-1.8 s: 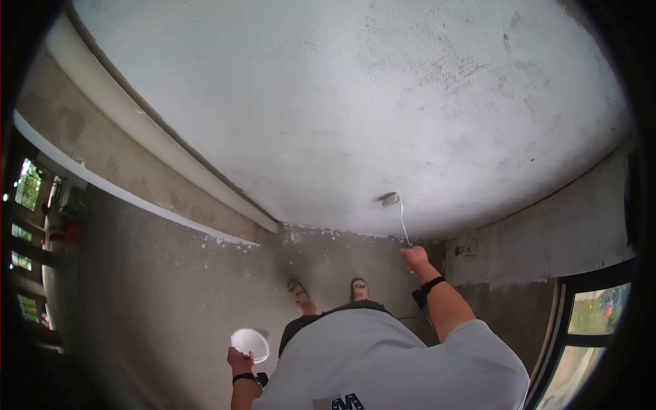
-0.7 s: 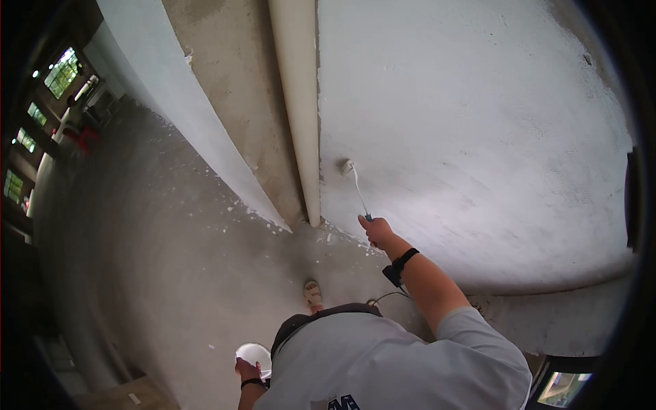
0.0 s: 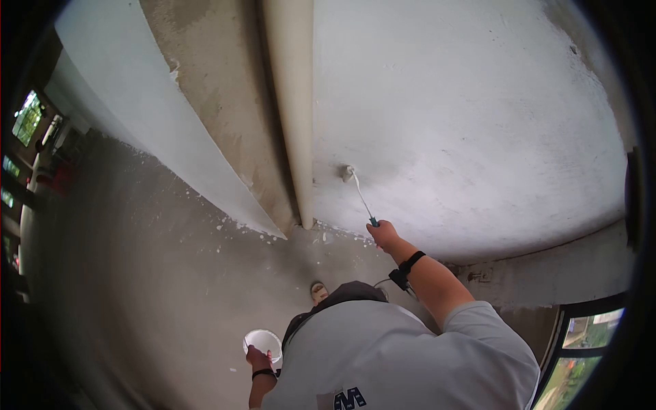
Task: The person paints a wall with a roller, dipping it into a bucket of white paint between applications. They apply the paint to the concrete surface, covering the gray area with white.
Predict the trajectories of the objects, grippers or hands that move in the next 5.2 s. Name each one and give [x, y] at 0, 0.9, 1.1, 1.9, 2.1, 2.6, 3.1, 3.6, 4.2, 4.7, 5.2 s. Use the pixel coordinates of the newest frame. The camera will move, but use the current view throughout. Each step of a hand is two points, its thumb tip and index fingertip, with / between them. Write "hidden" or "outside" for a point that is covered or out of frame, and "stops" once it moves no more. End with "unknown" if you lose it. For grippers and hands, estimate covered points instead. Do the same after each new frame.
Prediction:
small paint roller with blue handle: [360, 193] [445, 228] [425, 215] [331, 169] [350, 177] [433, 217] [470, 239] [479, 255] [451, 244] [405, 221] [434, 231]
white paint bucket: [262, 346] [272, 333] [276, 342] [289, 369] [291, 373] [296, 357] [311, 345] [333, 366] [336, 379] [300, 369] [320, 360]
left hand: [251, 344]/[254, 347] [262, 327]/[263, 328] [267, 335]/[267, 337] [277, 367]/[279, 366] [280, 370]/[282, 369] [283, 355]/[285, 354] [297, 344]/[299, 342] [318, 371]/[321, 372] [321, 381]/[326, 385] [286, 372]/[291, 376] [307, 362]/[310, 365]
right hand: [368, 225]/[375, 233] [440, 260]/[441, 265] [426, 248]/[428, 254] [344, 201]/[352, 206] [363, 209]/[371, 215] [442, 247]/[446, 250] [477, 265]/[479, 269] [486, 276]/[488, 278] [459, 265]/[461, 267] [418, 243]/[422, 246] [443, 255]/[444, 258]

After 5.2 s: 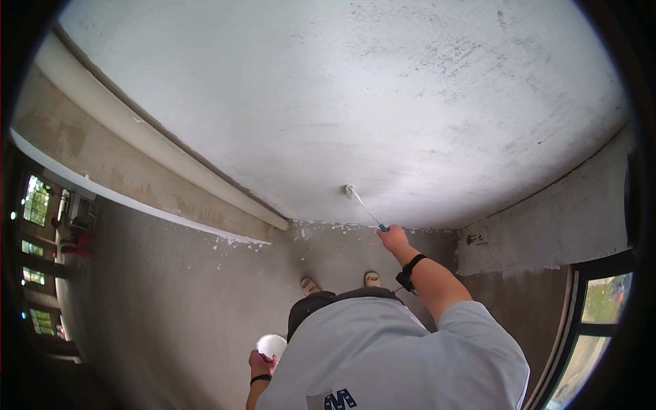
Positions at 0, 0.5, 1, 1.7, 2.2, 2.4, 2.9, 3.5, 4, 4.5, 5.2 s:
small paint roller with blue handle: [364, 207] [452, 214] [465, 196] [470, 162] [475, 139] [465, 154] [475, 177] [444, 177] [471, 140] [466, 137] [445, 151]
white paint bucket: [272, 350] [289, 332] [294, 325] [293, 339] [297, 335] [298, 334] [287, 293] [277, 253] [316, 250] [311, 239] [312, 250]
left hand: [260, 351]/[261, 353] [275, 331]/[277, 334] [279, 328]/[280, 331] [279, 337]/[281, 339] [283, 331]/[283, 332] [284, 327]/[284, 328] [281, 282]/[279, 292] [260, 313]/[280, 257] [253, 401]/[316, 286] [302, 286]/[320, 291] [288, 368]/[323, 300]
right hand: [380, 231]/[388, 234] [454, 247]/[455, 252] [462, 234]/[460, 242] [462, 212]/[460, 219] [465, 194]/[460, 202] [456, 203]/[453, 211] [459, 221]/[457, 230] [435, 221]/[431, 232] [451, 191]/[442, 203] [447, 192]/[438, 204] [433, 202]/[428, 215]

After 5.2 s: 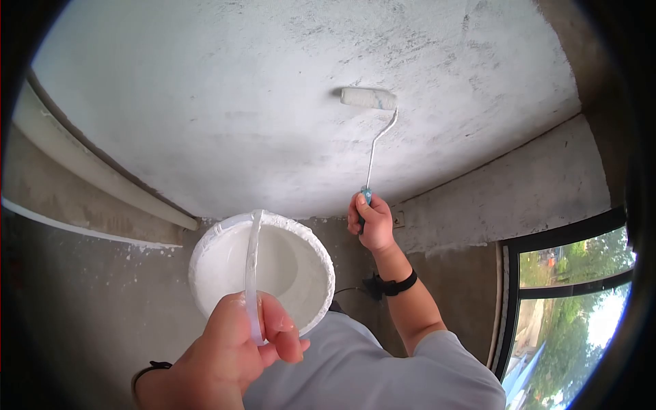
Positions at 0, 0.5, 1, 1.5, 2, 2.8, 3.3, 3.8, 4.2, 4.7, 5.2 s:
small paint roller with blue handle: [374, 141] [371, 115] [367, 126] [366, 108] [365, 113] [352, 133] [351, 141] [352, 142] stops
white paint bucket: [262, 275] [254, 278] [263, 286] [260, 292] [240, 304] [228, 306] [203, 281] [197, 299] [190, 301] [195, 307] [155, 339]
left hand: outside/[290, 332] [260, 308]/[286, 325] [273, 314]/[294, 333] [279, 318]/[310, 342] outside/[304, 369] outside/[288, 341] [197, 347]/[245, 257] [177, 355]/[235, 267] [147, 378]/[232, 268] [146, 373]/[230, 273] outside/[228, 365]
right hand: [362, 194]/[357, 207] [353, 175]/[347, 189] [352, 185]/[350, 199] [347, 172]/[345, 188] [347, 175]/[344, 190] [342, 190]/[340, 204] [343, 199]/[342, 212] [341, 197]/[341, 212] stops

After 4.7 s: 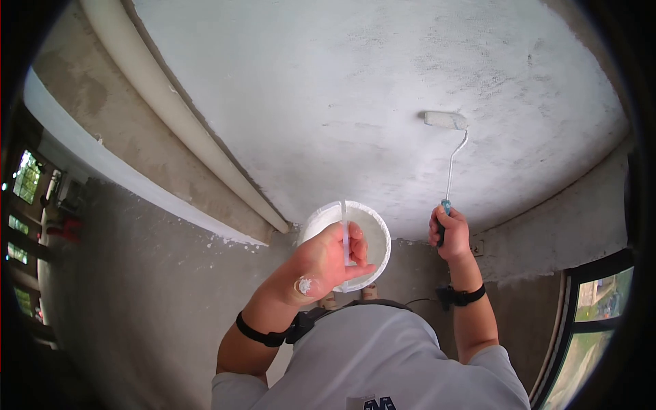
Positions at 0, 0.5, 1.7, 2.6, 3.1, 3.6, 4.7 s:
small paint roller with blue handle: [452, 159] [451, 161] [450, 164] [450, 164] [450, 165] [448, 171] [446, 173]
white paint bucket: [345, 246] [364, 223] [328, 196] [336, 206] [349, 196] [375, 183] [365, 203]
left hand: [295, 286]/[365, 235] [405, 313]/[402, 253] [406, 263]/[387, 191] [353, 191]/[375, 182] [388, 257]/[380, 196] [414, 281]/[413, 197] [340, 188]/[368, 188]

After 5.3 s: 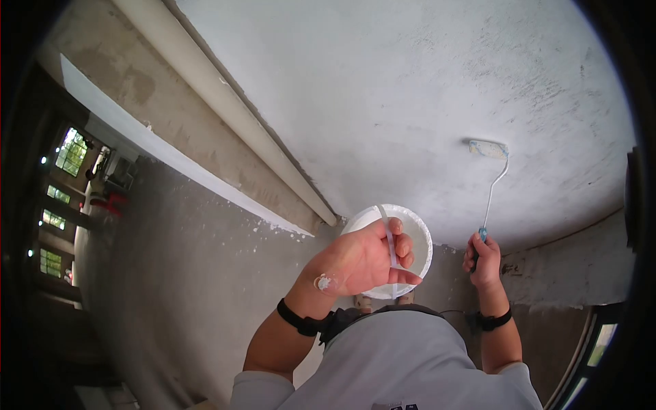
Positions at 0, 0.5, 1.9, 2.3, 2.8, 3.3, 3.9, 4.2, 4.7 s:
small paint roller with blue handle: [491, 189] [497, 164] [489, 191] [488, 191] [488, 191] [489, 190] [489, 191] [489, 177] [486, 63]
white paint bucket: [386, 250] [385, 248] [374, 250] [369, 253] [367, 251] [365, 251] [370, 235] [368, 231] [346, 247]
left hand: [312, 278]/[402, 228] [317, 281]/[392, 235] [368, 248]/[361, 239] [364, 249]/[358, 240] [363, 250]/[357, 240] [361, 244]/[356, 238] [367, 230]/[363, 224] [365, 223]/[359, 220] [346, 237]/[343, 242]
right hand: [479, 232]/[475, 243] [483, 212]/[479, 226] [478, 235]/[475, 247] [476, 234]/[474, 246] [476, 235]/[474, 247] [475, 234]/[473, 246] [476, 234]/[475, 246] [477, 225]/[475, 236] [478, 134]/[478, 153]

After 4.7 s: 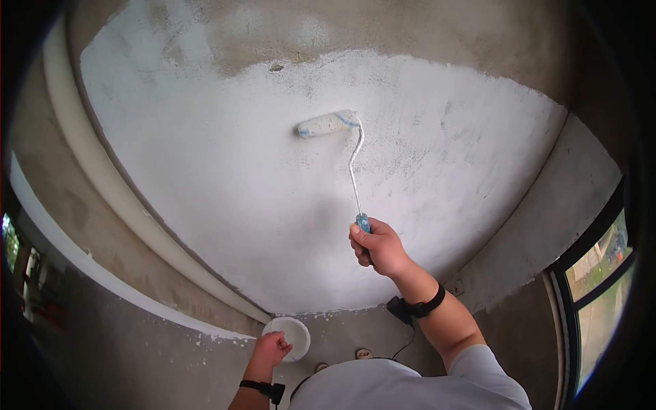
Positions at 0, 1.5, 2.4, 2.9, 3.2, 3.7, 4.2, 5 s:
small paint roller with blue handle: [351, 166] hidden [349, 260] [303, 252] [294, 255] [345, 267] [386, 259] [343, 227]
white paint bucket: [286, 339] hidden outside outside outside outside outside hidden

